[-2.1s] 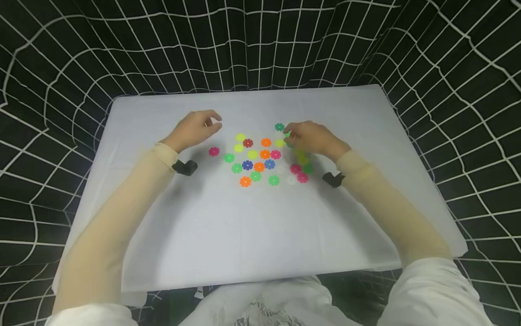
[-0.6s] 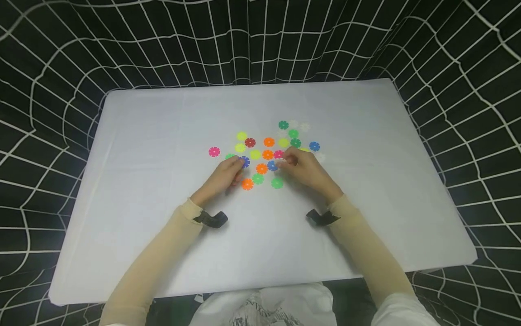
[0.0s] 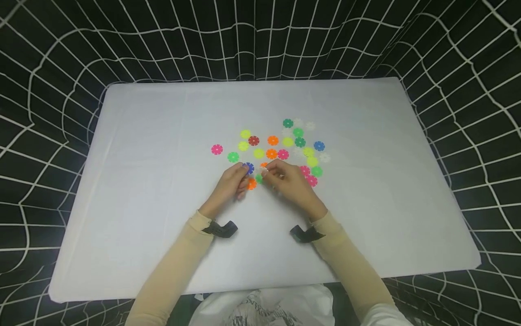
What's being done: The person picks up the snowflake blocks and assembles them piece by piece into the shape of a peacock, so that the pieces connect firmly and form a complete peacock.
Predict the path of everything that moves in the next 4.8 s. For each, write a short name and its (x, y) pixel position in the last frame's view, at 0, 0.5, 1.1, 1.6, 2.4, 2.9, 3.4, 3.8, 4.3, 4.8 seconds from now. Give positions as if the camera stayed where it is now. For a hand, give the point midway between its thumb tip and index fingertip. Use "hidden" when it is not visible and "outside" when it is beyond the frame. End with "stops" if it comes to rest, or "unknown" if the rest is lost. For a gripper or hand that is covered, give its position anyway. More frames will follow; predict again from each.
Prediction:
white snowflake block: (265, 170) (257, 175) (246, 176) (247, 177) (249, 177) (249, 178) stops
orange snowflake block: (265, 167) (265, 167) (265, 167) (265, 167) hidden hidden (264, 168) (267, 167) (259, 169) (254, 170)

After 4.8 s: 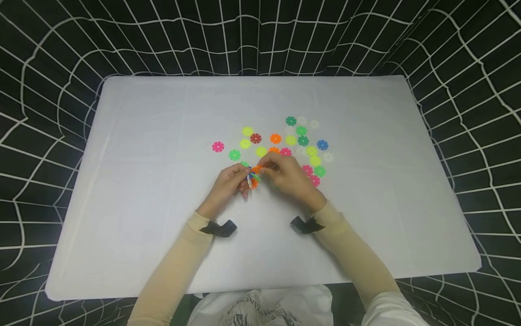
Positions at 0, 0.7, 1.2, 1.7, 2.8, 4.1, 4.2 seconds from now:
light blue snowflake block: hidden hidden (281, 163) (270, 162) (259, 171) stops
right hand: (266, 170) (278, 163) (287, 164) (276, 161) (265, 170) (280, 160) (285, 157)

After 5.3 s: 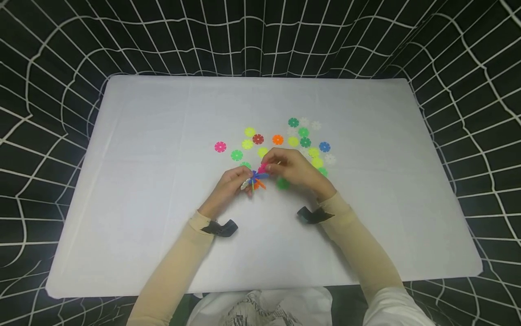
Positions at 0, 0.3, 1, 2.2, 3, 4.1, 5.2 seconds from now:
dark blue snowflake block: (254, 176) (255, 177) (255, 178) (246, 162) (243, 160) (246, 162) (248, 164)
white snowflake block: (245, 185) (245, 186) (246, 187) (254, 170) (251, 167) (252, 170) (254, 173)
green snowflake block: (252, 186) (252, 187) (253, 189) (256, 164) (251, 159) (255, 162) (257, 166)
orange snowflake block: (260, 185) (261, 186) (261, 187) (251, 156) (245, 152) (250, 155) (254, 157)
light blue snowflake block: (262, 176) (263, 177) (263, 179) (242, 155) (236, 152) (241, 153) (245, 156)
pink snowflake block: (263, 168) (262, 169) (258, 174) (237, 160) (231, 157) (236, 158) (239, 160)
green snowflake block: (282, 183) (282, 183) hidden (274, 174) (262, 169) (261, 175) (262, 179)
left hand: (258, 179) (258, 180) (260, 181) (252, 168) (247, 164) (251, 168) (253, 170)
right hand: (269, 168) (268, 169) (265, 173) (278, 172) (271, 170) (289, 159) (278, 161)

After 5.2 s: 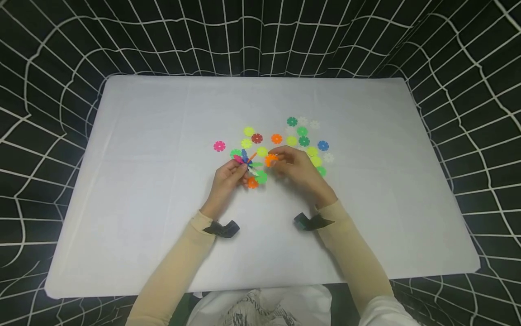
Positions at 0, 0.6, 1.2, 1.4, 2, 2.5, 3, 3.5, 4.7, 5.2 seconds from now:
green snowflake block: (261, 177) (261, 178) (262, 179) (263, 181) (259, 184) (253, 183) stops
orange snowflake block: (271, 160) (268, 164) (267, 166) (268, 167) (267, 171) (261, 173) stops
right hand: (277, 159) (273, 163) (271, 167) (272, 168) (271, 170) (269, 166) (268, 151) (270, 152) stops

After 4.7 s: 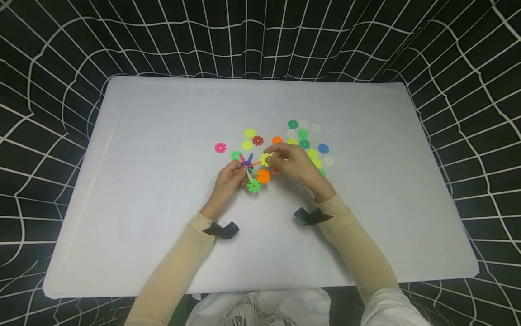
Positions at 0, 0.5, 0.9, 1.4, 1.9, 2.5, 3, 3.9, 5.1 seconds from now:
dark blue snowflake block: (248, 165) (248, 165) (249, 165) (248, 164) (249, 167) (249, 167) (249, 167) (248, 169) (252, 178)
white snowflake block: (249, 176) (250, 176) (250, 177) (249, 175) (246, 178) (245, 178) (245, 177) (243, 179) (244, 186)
green snowflake block: (255, 172) (255, 172) (255, 173) (254, 173) (253, 176) (252, 177) (252, 176) (250, 179) (251, 188)
orange snowflake block: (256, 164) (257, 164) (257, 164) (257, 166) (257, 169) (257, 171) (256, 171) (256, 174) (258, 185)
light blue snowflake block: (251, 158) (250, 157) (251, 158) (252, 158) (255, 161) (256, 163) (255, 163) (255, 165) (260, 177)
pink snowflake block: (243, 158) (242, 158) (243, 159) (244, 157) (247, 158) (248, 158) (248, 158) (248, 160) (256, 169)
green snowflake block: (254, 186) (254, 186) (254, 187) (251, 186) (245, 188) (244, 188) (242, 187) (240, 189) (239, 196)
orange snowflake block: (264, 177) (263, 176) (264, 177) (262, 179) (258, 184) (256, 185) (255, 186) (254, 188) (252, 198)
yellow snowflake block: (266, 159) (266, 159) (264, 161) (264, 164) (266, 171) (265, 173) (265, 174) (264, 178) (265, 190)
orange snowflake block: (278, 140) (278, 140) (278, 140) (278, 140) (278, 140) (275, 146) (265, 160) (263, 162) (269, 176)
right hand: (271, 157) (271, 157) (269, 158) (268, 161) (289, 145) (282, 145) (271, 156) (284, 154) (266, 157)

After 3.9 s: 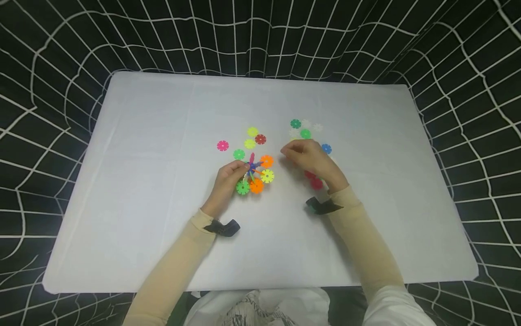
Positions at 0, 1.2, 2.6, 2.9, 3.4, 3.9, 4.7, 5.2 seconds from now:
orange snowflake block: (259, 173) (261, 184) (262, 180) (263, 173) (263, 174) (263, 172) (260, 168) (259, 165)
light blue snowflake block: (258, 164) (263, 176) hidden (261, 165) hidden hidden (260, 161) (256, 158)
pink snowflake block: (252, 158) (259, 168) (259, 166) (255, 160) (255, 162) (254, 159) (251, 156) (248, 155)
green snowflake block: (243, 187) (242, 194) (246, 192) (252, 191) (252, 192) (254, 190) (254, 187) (254, 184)
yellow snowflake block: (267, 177) (268, 189) (271, 184) (273, 175) (272, 176) (272, 173) (272, 165) (269, 163)
orange snowflake block: (267, 161) (273, 175) (272, 166) (268, 163) (271, 159) (272, 158) (266, 155) (262, 152)
white snowflake block: hidden (266, 159) (262, 157) (257, 152) (256, 153) (254, 151) (251, 148) (246, 147)
right hand: (288, 153) (270, 156) (268, 152) (268, 158) (262, 168) (263, 163) (265, 174) (261, 174)

